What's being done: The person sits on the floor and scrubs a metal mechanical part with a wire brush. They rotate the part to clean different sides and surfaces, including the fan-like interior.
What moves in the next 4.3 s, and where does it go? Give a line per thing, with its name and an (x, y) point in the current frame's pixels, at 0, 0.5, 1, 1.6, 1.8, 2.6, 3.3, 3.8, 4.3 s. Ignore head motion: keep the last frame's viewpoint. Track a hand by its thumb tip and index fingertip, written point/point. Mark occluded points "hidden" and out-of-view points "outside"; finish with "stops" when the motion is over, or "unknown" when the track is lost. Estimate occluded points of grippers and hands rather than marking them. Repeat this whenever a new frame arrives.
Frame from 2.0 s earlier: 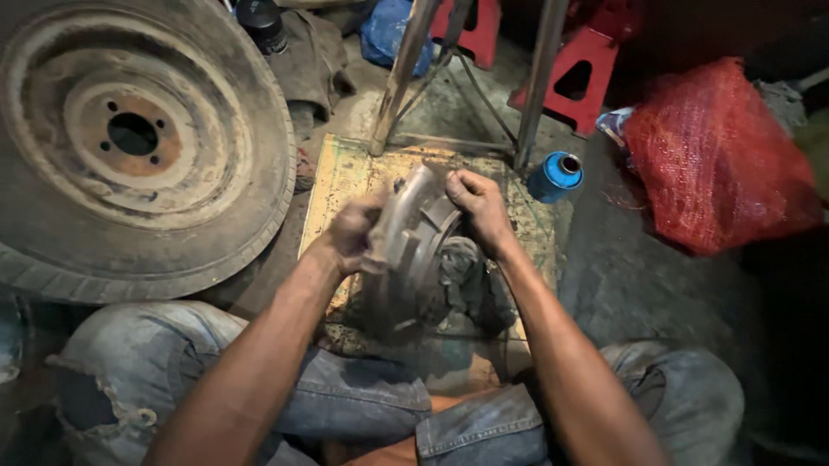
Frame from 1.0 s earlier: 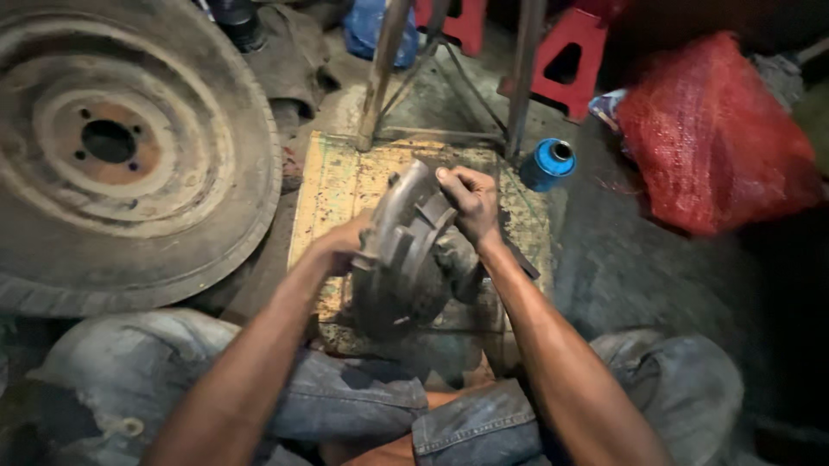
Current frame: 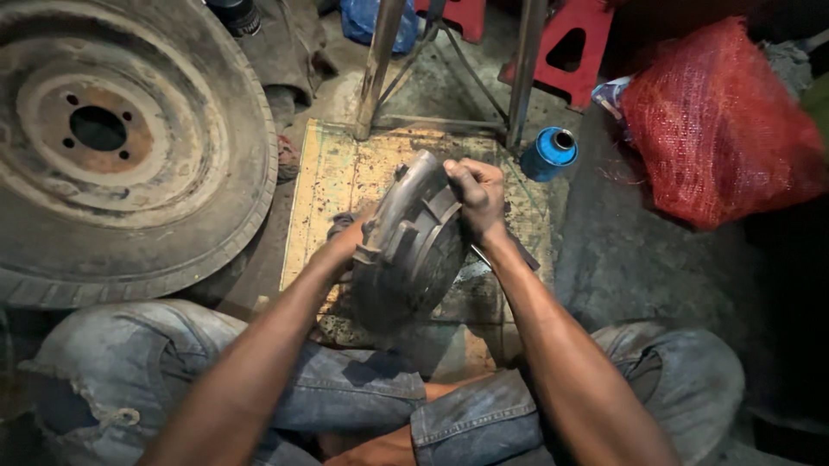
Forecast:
round gray fan cover with grille: (408, 243) (383, 253) (376, 245) (365, 245) (363, 245) (372, 234) (381, 247) (395, 246) (399, 239)
dirty gray cleaning rag: (342, 227) (415, 163) (535, 165) (434, 273) (440, 258) (449, 262) (447, 252) (449, 266) (448, 243)
left hand: (400, 232)/(395, 203) (382, 164)/(400, 175) (339, 162)/(379, 165) (329, 157)/(364, 157) (329, 156)/(364, 156) (342, 204)/(372, 206) (372, 190)/(396, 183) (384, 222)/(396, 210) (400, 206)/(407, 191)
right hand: (451, 166)/(461, 191) (416, 157)/(419, 148) (567, 107)/(553, 104) (390, 218)/(399, 210) (388, 234)/(394, 218) (412, 223)/(416, 211) (415, 182)/(422, 162) (435, 177)/(438, 184) (446, 172)/(450, 183)

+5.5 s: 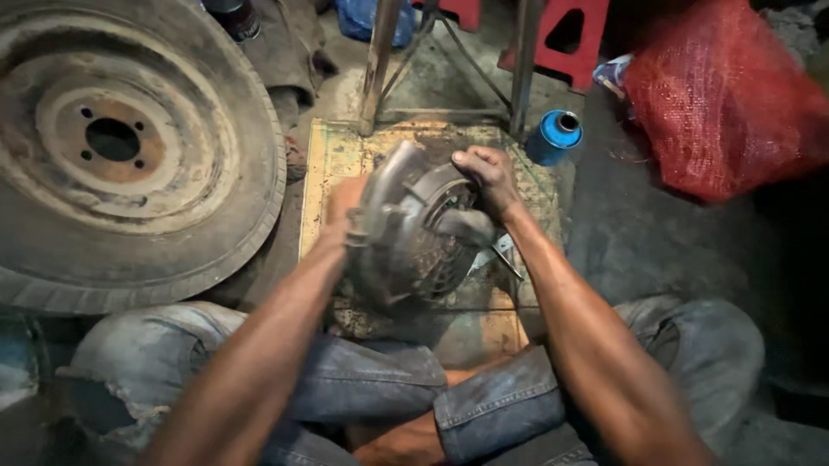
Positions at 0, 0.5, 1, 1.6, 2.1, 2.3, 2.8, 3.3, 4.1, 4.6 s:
round gray fan cover with grille: (412, 227) (409, 225) (398, 225) (404, 237) (383, 235) (384, 232) (382, 231) (385, 231) (399, 227) (399, 225)
dirty gray cleaning rag: (465, 228) (425, 242) (435, 204) (456, 130) (591, 193) (450, 214) (452, 271) (452, 271) (465, 279) (463, 280)
left hand: (389, 206)/(383, 197) (353, 214)/(364, 211) (365, 176)/(374, 164) (369, 179)/(390, 180) (338, 148)/(356, 150) (336, 147)/(363, 154) (346, 152)/(358, 151) (353, 150)/(368, 150) (373, 148)/(396, 147) (378, 153)/(404, 159)
right hand: (457, 158)/(467, 177) (457, 161)/(471, 184) (453, 155)/(458, 176) (477, 120)/(470, 121) (590, 145)/(564, 147) (442, 208)/(432, 182) (397, 215)/(403, 195) (400, 219)/(403, 205) (418, 214)/(420, 207) (426, 206)/(428, 184)

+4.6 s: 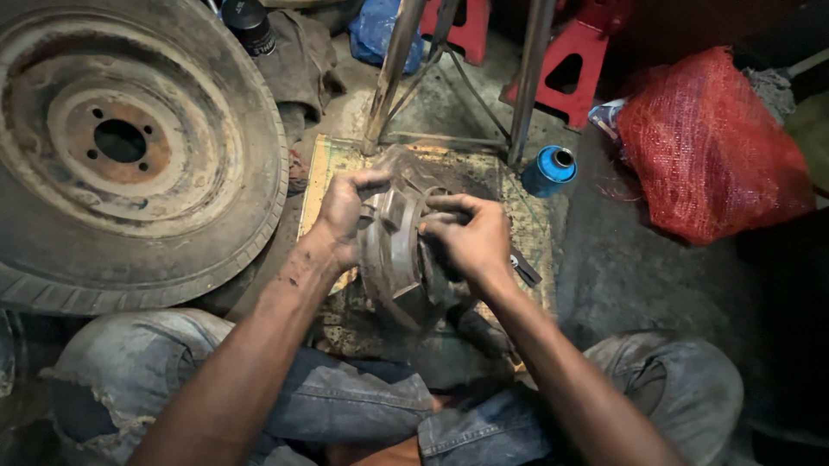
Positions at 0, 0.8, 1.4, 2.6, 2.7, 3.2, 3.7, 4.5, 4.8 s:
round gray fan cover with grille: (399, 241) (402, 239) (407, 241) (406, 236) (411, 236) (417, 238) (404, 249) (394, 258) (381, 259)
dirty gray cleaning rag: (460, 298) (455, 293) (459, 286) (452, 258) (448, 254) (455, 248) (483, 216) (540, 154) (562, 230)
left hand: (382, 170)/(407, 177) (370, 173)/(410, 187) (400, 215)/(415, 233) (387, 225)/(391, 223) (369, 225)/(370, 222) (397, 222)/(407, 223) (354, 172)/(387, 167) (349, 192)/(369, 186) (342, 177)/(359, 179)
right hand: (427, 223)/(429, 202) (427, 235)/(435, 219) (443, 214)/(445, 213) (436, 172)/(447, 186) (439, 175)/(453, 187) (446, 176)/(451, 190) (431, 181)/(436, 196) (587, 107)/(568, 116) (549, 190)/(534, 170)

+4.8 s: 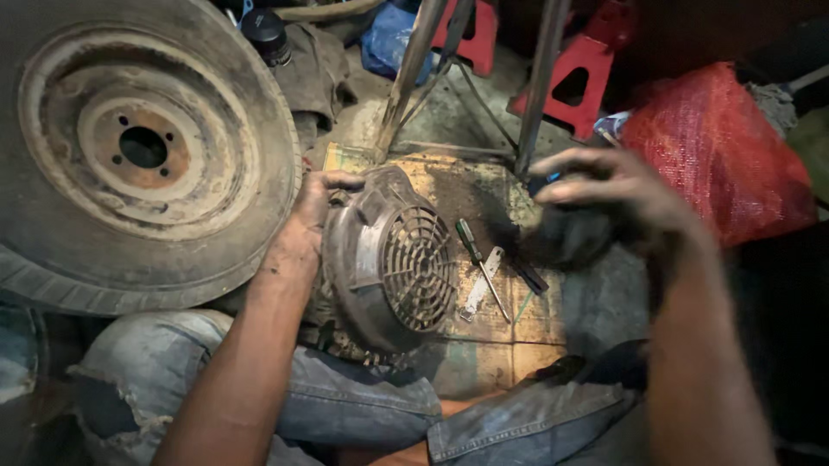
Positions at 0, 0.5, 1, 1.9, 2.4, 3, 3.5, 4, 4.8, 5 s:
round gray fan cover with grille: (390, 259) (390, 254) (393, 252) (400, 241) (412, 243) (413, 244) (417, 248) (414, 242) (408, 243) (406, 250)
dirty gray cleaning rag: (570, 233) (476, 298) (479, 301) (470, 289) (465, 277) (457, 268) (457, 277) (442, 263) (473, 212) (480, 201)
left hand: (354, 178)/(370, 181) (363, 171)/(378, 175) (371, 168)/(390, 170) (373, 188)/(395, 194) (421, 204)/(443, 207) (400, 198)/(412, 199) (427, 225)/(443, 228) (404, 226)/(419, 228) (386, 194)/(394, 179) (388, 192)/(403, 201)
right hand: (557, 194)/(543, 174) (415, 230)/(418, 222) (421, 241)/(422, 223) (430, 234)/(437, 223) (440, 233)/(470, 158) (456, 192)/(463, 179) (454, 197)/(460, 184) (455, 194)/(462, 182) (450, 188)/(449, 183) (471, 167)/(452, 168)

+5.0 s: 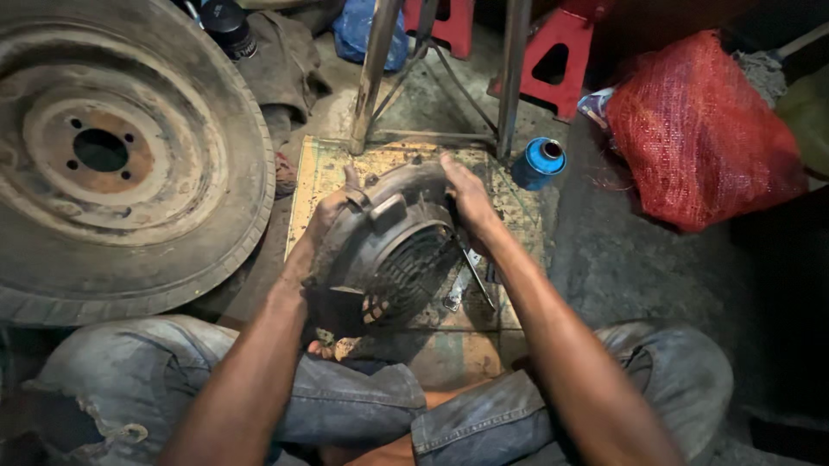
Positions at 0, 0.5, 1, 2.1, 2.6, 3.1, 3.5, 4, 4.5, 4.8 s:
round gray fan cover with grille: (385, 249) (380, 261) (367, 247) (370, 245) (371, 245) (372, 246) (377, 241) (382, 249) (390, 249) (392, 250)
dirty gray cleaning rag: (458, 194) (473, 167) (483, 236) (469, 245) (471, 246) (450, 266) (443, 262) (444, 280) (454, 276) (455, 276)
left hand: (363, 191)/(379, 199) (339, 189)/(374, 188) (316, 149)/(356, 172) (327, 156)/(350, 158) (340, 169)/(347, 152) (334, 156)/(364, 164) (327, 182)/(362, 184) (379, 197)/(406, 178) (380, 204)/(397, 196) (376, 204)/(379, 194)
right hand: (445, 160)/(428, 162) (503, 143)/(500, 151) (470, 209)/(472, 202) (394, 249)/(390, 233) (387, 242)/(399, 223) (399, 236)/(400, 224) (399, 243)/(414, 199) (412, 255)/(411, 193) (419, 249)/(442, 180) (425, 258)/(431, 183)

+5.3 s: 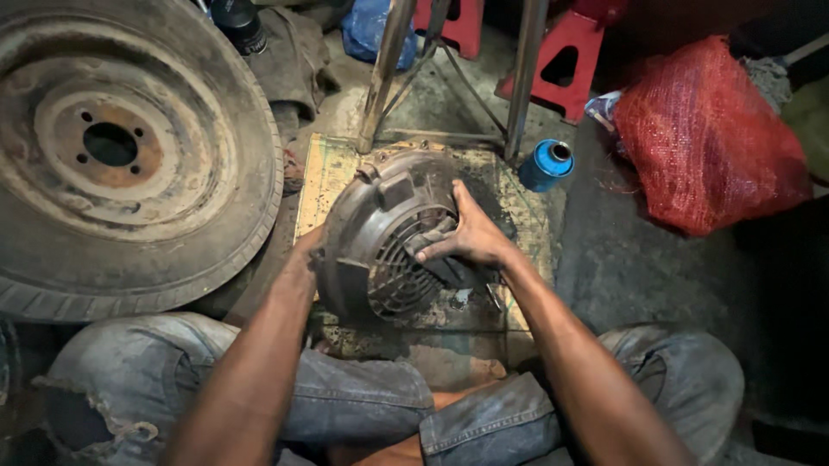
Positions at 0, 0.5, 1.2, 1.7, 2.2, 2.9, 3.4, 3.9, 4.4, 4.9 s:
dirty gray cleaning rag: (447, 259) (448, 259) (437, 253) (446, 248) (448, 273) (412, 261) (426, 252) hidden hidden hidden
left hand: (363, 204)/(385, 204) (383, 185)/(420, 182) (370, 179)/(404, 179) (390, 181)/(431, 180) (364, 201)/(353, 198) (309, 195)/(305, 189) (381, 205)/(400, 216) (349, 203)/(336, 208) (327, 165)/(361, 178) (354, 193)/(377, 193)
right hand: (421, 258)/(448, 176) (419, 243)/(452, 179) (424, 252)/(445, 180) (429, 244)/(452, 179) (423, 245)/(444, 184) (419, 265)/(448, 183) (417, 254)/(444, 186) (416, 254)/(445, 183) (438, 220)/(444, 185) (443, 204)/(430, 211)

